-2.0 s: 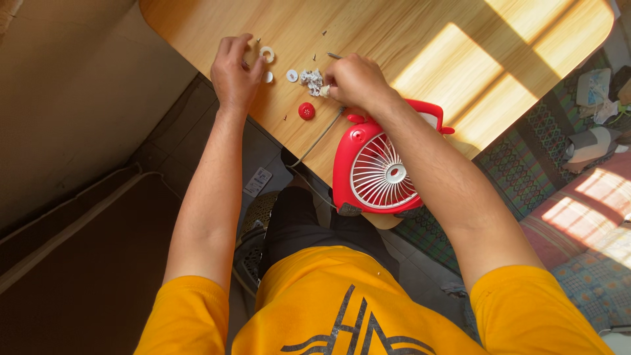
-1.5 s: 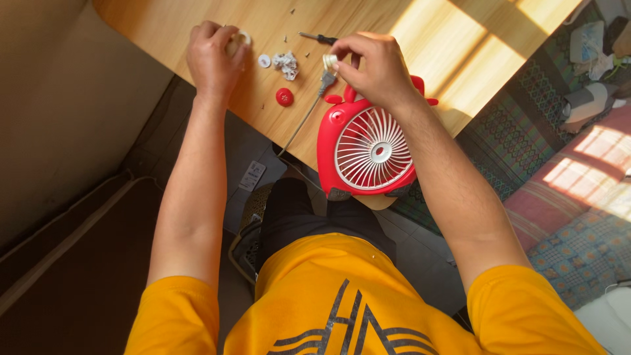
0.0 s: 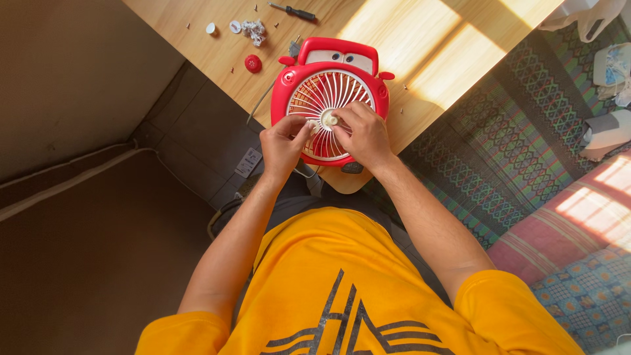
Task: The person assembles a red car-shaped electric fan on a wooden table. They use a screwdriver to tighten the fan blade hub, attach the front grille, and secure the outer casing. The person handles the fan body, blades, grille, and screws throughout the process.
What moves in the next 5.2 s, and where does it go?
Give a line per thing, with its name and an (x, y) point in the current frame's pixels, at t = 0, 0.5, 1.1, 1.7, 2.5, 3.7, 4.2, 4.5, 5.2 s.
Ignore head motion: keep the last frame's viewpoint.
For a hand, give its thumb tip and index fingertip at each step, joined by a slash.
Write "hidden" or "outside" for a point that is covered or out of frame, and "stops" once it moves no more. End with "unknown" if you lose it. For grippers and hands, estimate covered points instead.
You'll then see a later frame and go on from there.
cream plastic hub gear: (330, 119) (333, 127) (343, 125) (334, 128) (341, 130) (349, 126) (346, 125) (347, 126) (350, 118)
small cream plastic ring: (313, 125) (322, 127) (325, 124) (328, 133) (322, 136) (330, 119) stops
left hand: (309, 124)/(306, 121) (316, 124)/(317, 121) (318, 129)/(317, 113) (324, 137)/(324, 123) (317, 133)/(320, 128) (328, 125)/(327, 115) (329, 125)/(323, 115) (328, 125)/(325, 115) (321, 123)/(323, 114)
right hand: (333, 127)/(336, 115) (333, 134)/(338, 121) (339, 131)/(344, 120) (335, 134)/(335, 120) (339, 134)/(341, 123) (352, 128)/(350, 118) (350, 128)/(348, 120) (350, 129)/(348, 119) (356, 120)/(352, 112)

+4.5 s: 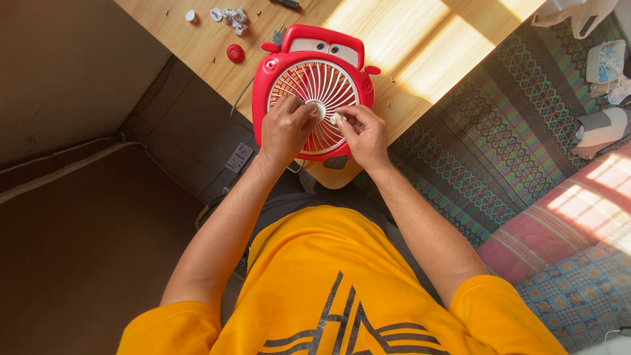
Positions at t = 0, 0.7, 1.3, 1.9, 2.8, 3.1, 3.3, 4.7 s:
white round fan grille: (314, 105) (314, 105) (307, 109) (304, 106) (308, 110) (307, 115) (307, 117) (332, 119)
red car-shaped front casing: (314, 91) (314, 91) (308, 98) (309, 95) (313, 103) (311, 107) (311, 108) (304, 119)
cream plastic hub gear: (336, 118) (339, 110) (347, 127) (353, 140) (364, 124) (368, 118) (369, 115) hidden
left hand: (316, 117)/(313, 107) (310, 115)/(311, 105) (266, 89)/(251, 74) (262, 80)/(246, 57) (297, 115)/(293, 87) (292, 122)/(294, 89) (293, 124)/(294, 91) (280, 92)/(287, 75)
right hand: (339, 121)/(337, 111) (346, 112)/(342, 104) (355, 108)/(359, 103) (347, 122)/(365, 93) (363, 100)/(368, 87) (362, 98)/(369, 82) (363, 96)/(367, 83) (354, 105)/(345, 94)

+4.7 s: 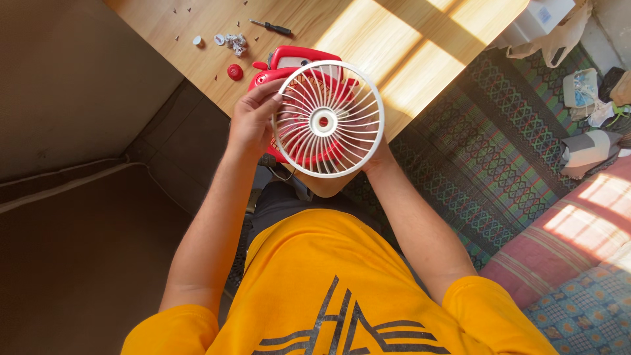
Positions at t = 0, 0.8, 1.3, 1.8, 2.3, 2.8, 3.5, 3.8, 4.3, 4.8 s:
white round fan grille: (326, 120) (332, 124) (328, 119) (286, 95) (268, 115) (277, 114) (261, 110) (274, 112) (260, 105) (254, 99)
red car-shaped front casing: (305, 84) (305, 84) (305, 84) (305, 84) (305, 84) (305, 84) (305, 84) (305, 84) (305, 84) (305, 98)
cream plastic hub gear: hidden (330, 127) (352, 113) (374, 99) (338, 114) (339, 116) (326, 119) (322, 119) (323, 119) (341, 122)
left hand: (279, 97)/(285, 81) (286, 100)/(289, 85) (281, 99)/(283, 84) (235, 85)/(234, 73) (219, 102)/(220, 90) (230, 99)/(231, 87) (214, 104)/(218, 90) (224, 101)/(230, 89) (214, 100)/(219, 88) (206, 96)/(210, 83)
right hand: (348, 109)/(339, 99) (338, 110)/(329, 100) (358, 115)/(352, 106) (371, 106)/(376, 93) (337, 120)/(338, 108) (339, 122)/(338, 108) (327, 125)/(325, 111) (322, 126)/(322, 109) (322, 123)/(321, 111) (329, 125)/(332, 116)

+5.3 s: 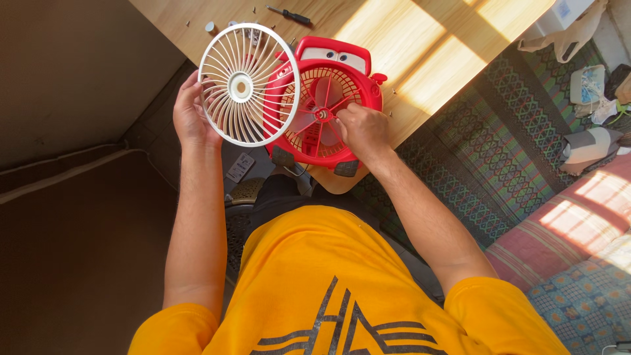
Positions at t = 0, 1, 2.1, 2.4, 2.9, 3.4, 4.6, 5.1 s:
white round fan grille: (246, 86) (285, 100) (281, 105) (289, 119) (299, 125) (335, 129) (347, 117) (357, 121)
red car-shaped front casing: (326, 104) (413, 58) (429, 51) (409, 49) stops
cream plastic hub gear: hidden hidden hidden hidden (411, 84) hidden (360, 132) (363, 127)
left hand: (197, 84)/(200, 70) (237, 89)/(241, 75) (231, 97)/(234, 83) (238, 111)/(240, 99) (248, 113)/(251, 100) (297, 103)/(305, 90) (320, 112)/(350, 110) (336, 126)/(356, 108)
right hand: (337, 122)/(343, 122) (417, 73)/(422, 72) (428, 64)/(429, 67) (407, 61)/(410, 62) (404, 88)/(410, 77) (343, 149)/(348, 124) (366, 131)/(368, 125) (368, 126)/(369, 118)

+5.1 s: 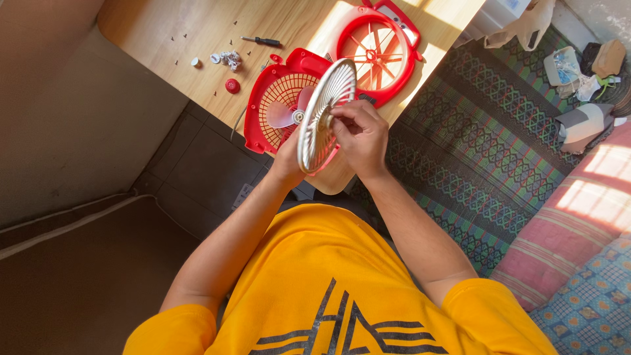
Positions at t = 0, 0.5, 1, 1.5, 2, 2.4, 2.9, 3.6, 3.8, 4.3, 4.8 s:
white round fan grille: (323, 116) (325, 138) (311, 126) (292, 147) (287, 143) (292, 147) (292, 146) (295, 151) (287, 152) (242, 131) (269, 128)
cream plastic hub gear: (328, 120) hidden hidden hidden (288, 149) (293, 153) (291, 151) (294, 157) (301, 147) (316, 126) (315, 130)
left hand: (305, 125)/(323, 107) (315, 147)/(321, 121) (305, 131)/(266, 94) (283, 145)/(251, 116) (277, 145)/(240, 111) (282, 149)/(249, 118) (282, 149)/(249, 119) (283, 152)/(251, 120) (274, 152)/(249, 123) (228, 134)/(202, 112) (255, 130)/(228, 100)
right hand: (333, 119)/(332, 111) (339, 134)/(326, 124) (325, 124)/(308, 117) (307, 136)/(290, 133) (300, 134)/(283, 133) (300, 137)/(284, 137) (302, 137)/(285, 138) (302, 138)/(285, 139) (300, 140)/(284, 142) (325, 121)/(319, 116) (324, 123)/(319, 116)

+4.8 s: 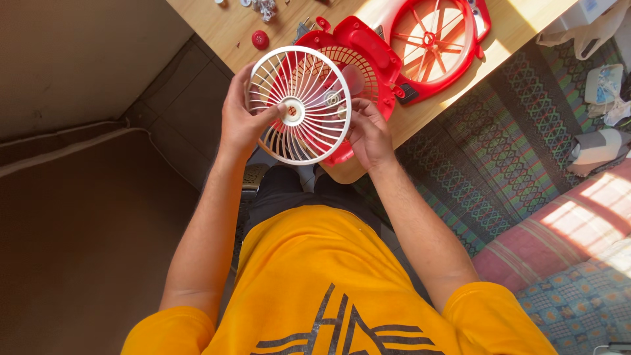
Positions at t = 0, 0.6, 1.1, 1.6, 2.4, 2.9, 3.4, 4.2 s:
white round fan grille: (297, 106) (304, 105) (338, 114) (339, 116) (351, 110) (371, 111) (365, 121) (358, 130)
cream plastic hub gear: (345, 119) (347, 130) (357, 132) (356, 125) (354, 116) hidden hidden hidden
left hand: (282, 107)/(256, 66) (306, 97)/(335, 92) (341, 112)/(364, 115) (341, 112)/(359, 121) (338, 113)/(348, 112) (358, 127)/(361, 105) (364, 141)/(361, 118) (342, 120)/(333, 90)
right hand: (355, 111)/(351, 102) (349, 140)/(359, 122) (351, 137)/(363, 127) (364, 123)/(361, 118) (362, 113)/(363, 108) (371, 114)/(363, 102) (368, 110)/(355, 99) (380, 119)/(363, 108)

